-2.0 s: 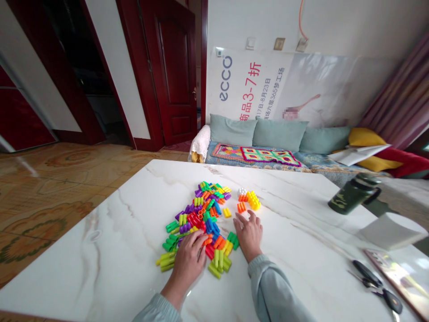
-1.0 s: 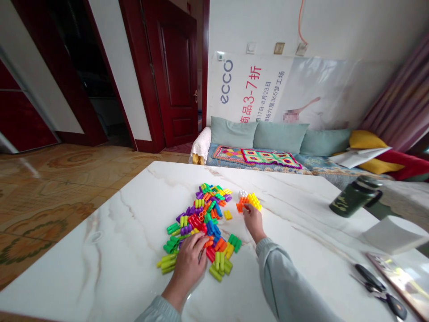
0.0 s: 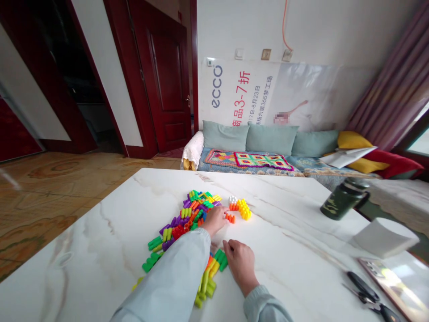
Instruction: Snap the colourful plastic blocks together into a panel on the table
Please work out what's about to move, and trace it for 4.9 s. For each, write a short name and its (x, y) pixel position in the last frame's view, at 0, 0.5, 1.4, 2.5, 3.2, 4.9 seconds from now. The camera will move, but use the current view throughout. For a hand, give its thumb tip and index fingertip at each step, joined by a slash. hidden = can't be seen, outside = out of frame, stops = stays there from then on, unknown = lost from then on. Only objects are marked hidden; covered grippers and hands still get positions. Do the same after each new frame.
orange plastic block: (230, 217) (234, 209) (233, 210) (233, 210) (233, 210) hidden
orange plastic block: hidden hidden hidden hidden (201, 213) (234, 211)
left hand: (226, 220)/(230, 212) (232, 213)/(231, 206) (193, 202)/(196, 201) (193, 221)/(200, 213) (197, 218)/(199, 209) (238, 245)/(240, 237)
right hand: (227, 242)/(229, 255) (227, 243)/(229, 255) (226, 242)/(230, 256) (226, 242)/(231, 256) (226, 241)/(230, 255) (235, 242)/(233, 245)

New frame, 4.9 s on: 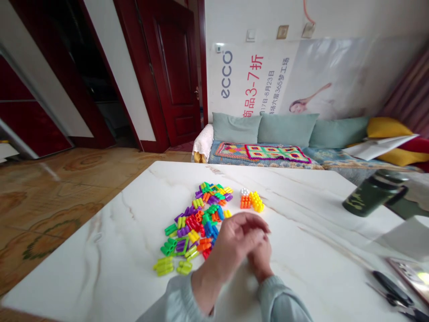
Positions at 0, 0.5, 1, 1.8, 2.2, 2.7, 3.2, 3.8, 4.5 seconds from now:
orange plastic block: hidden hidden hidden hidden hidden (211, 200) (234, 229) (232, 232) (232, 240)
orange plastic block: hidden hidden hidden hidden hidden hidden hidden (204, 213) (231, 248)
right hand: (247, 232)/(245, 236) (246, 231)/(246, 235) (247, 231)/(246, 235) (247, 230)/(245, 235) (247, 230)/(245, 236) (245, 229)/(243, 235) (237, 233)/(235, 231) (238, 231)/(235, 230) (238, 239)/(232, 237)

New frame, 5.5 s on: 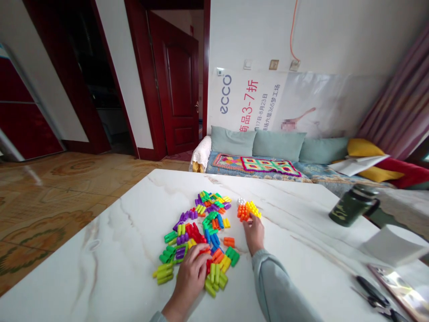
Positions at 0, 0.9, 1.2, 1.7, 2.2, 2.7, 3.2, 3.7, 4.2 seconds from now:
right hand: (246, 222)/(247, 216) (245, 220)/(244, 221) (256, 215)/(255, 215) (263, 208)/(259, 205) (262, 212)/(260, 209) (246, 224)/(242, 225) (244, 225)/(241, 226) (220, 226)/(218, 226) (212, 227)/(210, 224)

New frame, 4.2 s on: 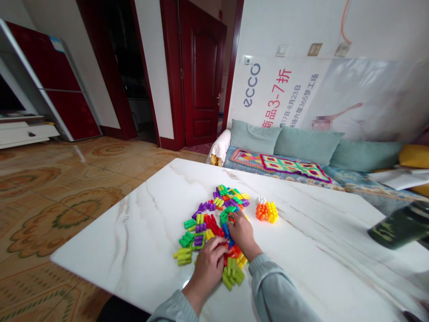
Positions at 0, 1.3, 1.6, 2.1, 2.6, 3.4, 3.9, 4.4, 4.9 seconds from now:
orange plastic block: (231, 220) (244, 217) (254, 221) (264, 228) (265, 228) (262, 219) stops
right hand: (229, 221)/(228, 218) (242, 217)/(241, 215) (256, 225)/(253, 213) (272, 233)/(266, 222) (264, 230)/(267, 227) (263, 223)/(268, 223) (263, 222)/(267, 223) (261, 225)/(264, 227) (257, 233)/(254, 238)

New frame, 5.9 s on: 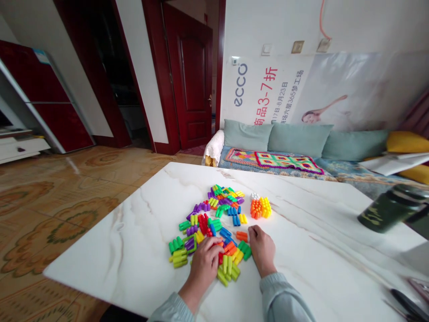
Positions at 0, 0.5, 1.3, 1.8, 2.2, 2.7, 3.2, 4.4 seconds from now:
blue plastic block: hidden hidden hidden hidden (213, 232) (213, 232) (213, 232) (217, 210)
left hand: (214, 252)/(224, 254) (215, 248)/(223, 245) (199, 224)/(212, 216) (198, 228)/(209, 215) (200, 229)/(213, 219) (204, 214)/(201, 210) (201, 206)/(203, 209) (217, 208)/(217, 206)

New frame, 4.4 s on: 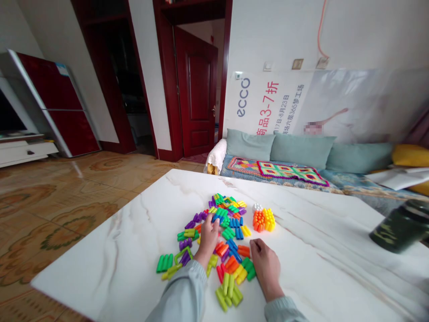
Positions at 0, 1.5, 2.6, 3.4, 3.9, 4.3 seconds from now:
blue plastic block: (218, 220) hidden (234, 220) (235, 225) stops
right hand: (254, 242)/(251, 248) (238, 220)/(235, 219) (238, 219)/(240, 222) (237, 223)/(237, 230) (237, 222)/(236, 225) (231, 229)/(233, 219)

